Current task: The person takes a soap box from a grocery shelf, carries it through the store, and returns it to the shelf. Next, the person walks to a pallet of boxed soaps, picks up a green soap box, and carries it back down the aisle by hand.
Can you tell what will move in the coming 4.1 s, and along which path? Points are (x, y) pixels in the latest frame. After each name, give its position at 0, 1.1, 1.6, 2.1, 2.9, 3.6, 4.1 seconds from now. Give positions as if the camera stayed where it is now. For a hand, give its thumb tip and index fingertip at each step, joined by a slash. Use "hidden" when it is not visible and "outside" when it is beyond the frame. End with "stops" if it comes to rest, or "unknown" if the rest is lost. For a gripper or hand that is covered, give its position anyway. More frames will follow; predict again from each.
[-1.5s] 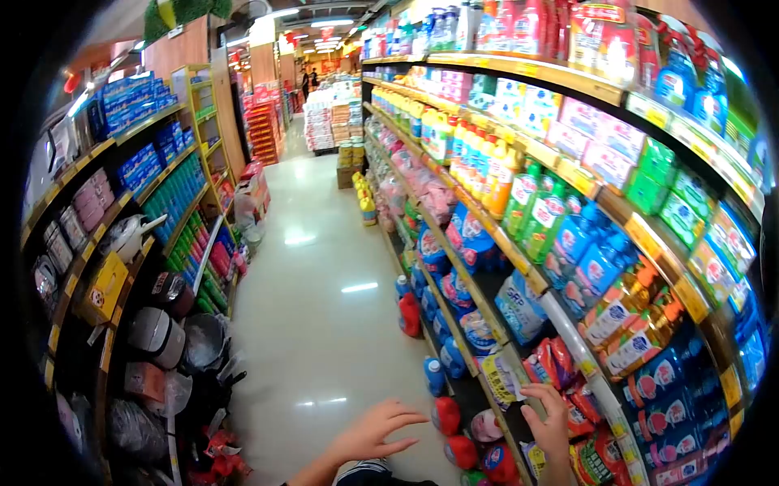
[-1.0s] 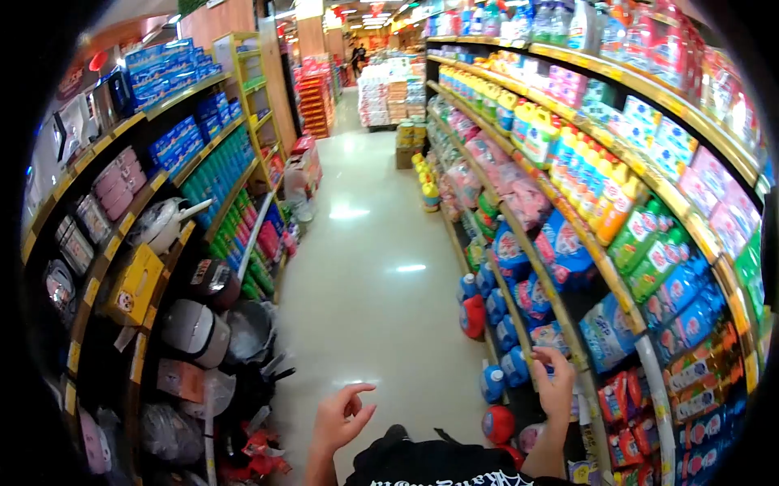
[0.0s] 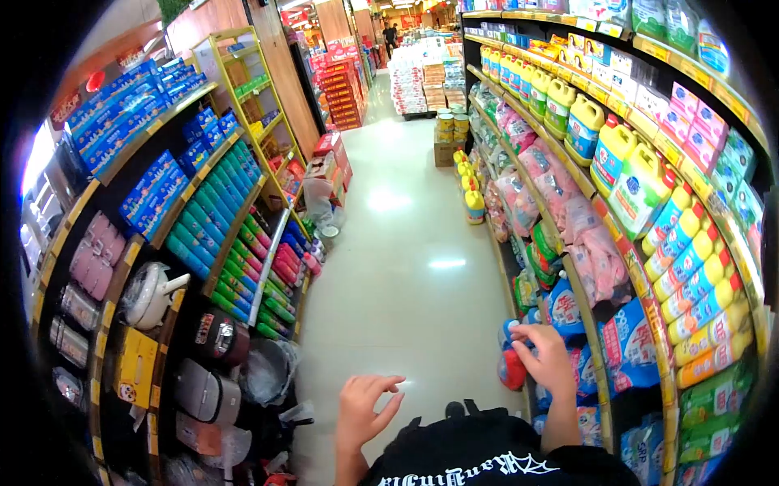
left hand: (398, 397)/(399, 382) (378, 199)/(380, 192) (392, 152)/(393, 147) (427, 136)/(427, 133) (394, 109)/(394, 107) (399, 92)/(399, 90) (417, 86)/(417, 86)
right hand: (517, 344)/(517, 332) (449, 196)/(452, 194) (444, 139)/(445, 137) (465, 132)/(465, 132) (423, 102)/(424, 102) (420, 89)/(420, 89) (435, 86)/(436, 87)

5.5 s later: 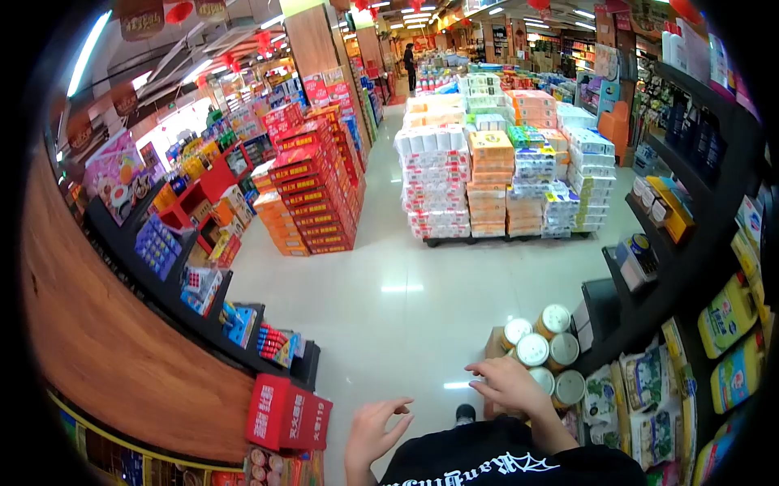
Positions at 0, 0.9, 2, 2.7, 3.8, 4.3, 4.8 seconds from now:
left hand: (412, 417)/(409, 402) (467, 264)/(468, 257) (473, 165)/(473, 160) (486, 139)/(487, 138) (520, 134)/(516, 124) (520, 148)/(521, 137) (513, 142)/(513, 134)
right hand: (472, 386)/(471, 371) (516, 271)/(520, 267) (509, 170)/(510, 169) (515, 152)/(518, 153) (523, 143)/(527, 132) (525, 147)/(524, 135) (523, 148)/(525, 138)

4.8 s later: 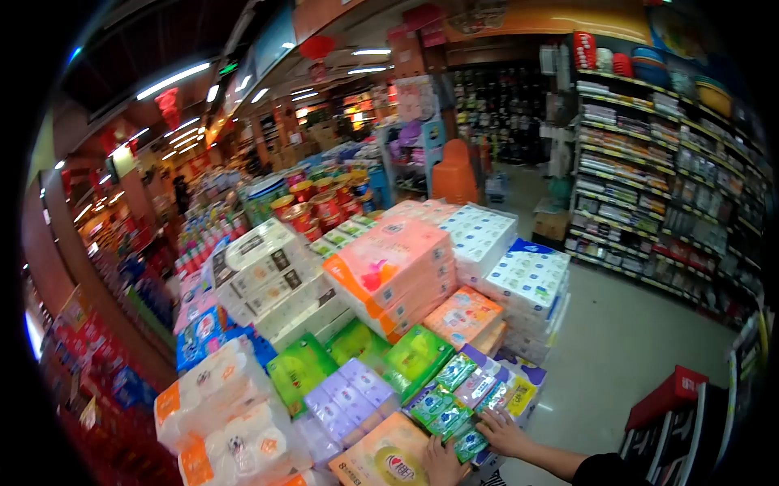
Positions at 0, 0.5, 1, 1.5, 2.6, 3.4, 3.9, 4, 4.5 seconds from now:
green soap box: (470, 445) outside hidden hidden hidden hidden hidden hidden hidden
left hand: (462, 456)/(450, 438) outside/(501, 476) outside unknown
right hand: (490, 448)/(479, 426) outside/(544, 471) unknown

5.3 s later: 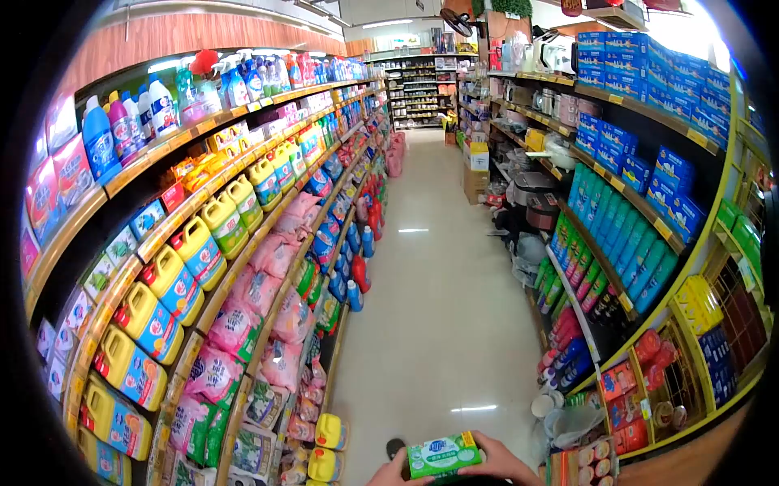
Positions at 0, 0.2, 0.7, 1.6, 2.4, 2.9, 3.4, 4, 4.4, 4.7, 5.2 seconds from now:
green soap box: (443, 457) (437, 433) (394, 333) (397, 244) (422, 201) (400, 191) (406, 168) (420, 160) (406, 143) (395, 141) (388, 128)
left hand: (424, 477)/(413, 446) (414, 451)/(405, 422) (380, 354)/(376, 335) (387, 265)/(379, 259) (414, 200)/(408, 203) (391, 197)/(389, 194) (395, 174)/(393, 176) (412, 164)/(411, 168) (400, 143)/(397, 146) (389, 146)/(386, 146) (386, 131)/(378, 129)
right hand: (455, 472)/(459, 438) (456, 442)/(451, 414) (397, 330)/(411, 315) (402, 227)/(405, 226) (426, 198)/(432, 200) (402, 185)/(409, 187) (409, 158)/(412, 163) (422, 151)/(424, 155) (408, 140)/(411, 140) (397, 137)/(400, 137) (392, 128)/(394, 126)

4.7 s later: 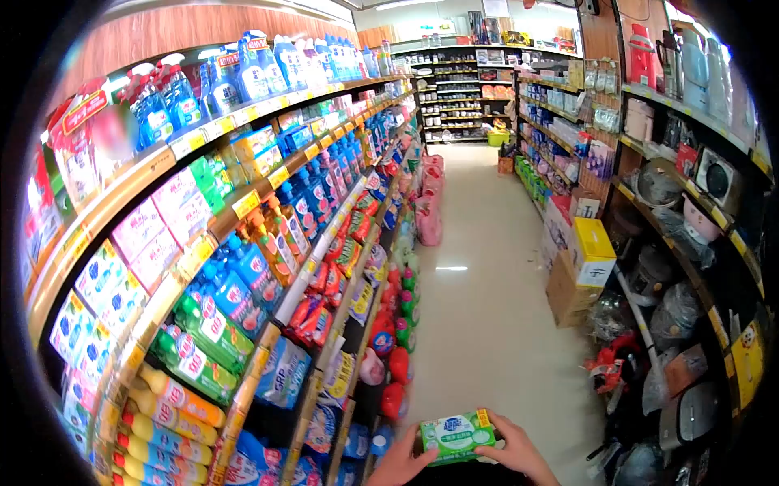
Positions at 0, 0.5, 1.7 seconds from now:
green soap box: (458, 437) (431, 325) (428, 165)
left hand: (431, 449)/(419, 423) (423, 350)/(391, 320) (424, 173)/(411, 157)
right hand: (472, 451)/(483, 411) (447, 339)/(456, 309) (437, 188)/(446, 175)

